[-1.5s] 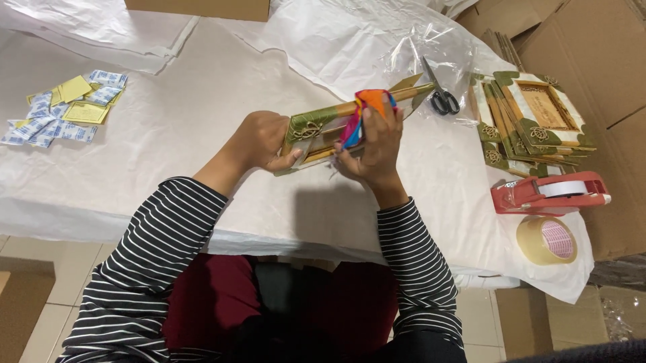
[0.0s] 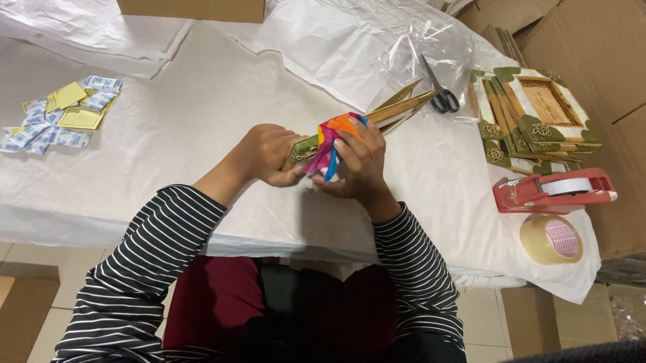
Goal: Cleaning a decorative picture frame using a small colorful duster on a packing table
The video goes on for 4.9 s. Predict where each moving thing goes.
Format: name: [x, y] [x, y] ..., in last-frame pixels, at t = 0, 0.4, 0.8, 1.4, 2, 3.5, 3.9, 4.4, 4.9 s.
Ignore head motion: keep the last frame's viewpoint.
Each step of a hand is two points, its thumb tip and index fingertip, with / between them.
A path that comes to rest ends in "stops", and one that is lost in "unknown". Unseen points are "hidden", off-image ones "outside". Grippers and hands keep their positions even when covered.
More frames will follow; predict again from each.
green and white decorative picture frame: [355, 125] [359, 128] [361, 134] [359, 132] [351, 134] [346, 126] [341, 117] [342, 111] [342, 109]
small multicolored duster cloth: [335, 142] [328, 151] [322, 160] [345, 142] [392, 115] [428, 103] [426, 98] [451, 98] [419, 116]
left hand: [305, 170]/[303, 153] [306, 175]/[306, 155] [305, 177]/[301, 161] [303, 173]/[311, 147] [303, 169]/[301, 151] [294, 145]/[283, 135] [292, 114]/[282, 86] [289, 109]/[278, 95] [288, 108]/[279, 94]
right hand: [309, 178]/[335, 145] [303, 193]/[325, 156] [299, 192]/[314, 169] [319, 174]/[345, 143] [373, 132]/[398, 104] [433, 105]/[424, 98] [425, 100]/[419, 95] [453, 109]/[467, 101] [417, 101]/[419, 115]

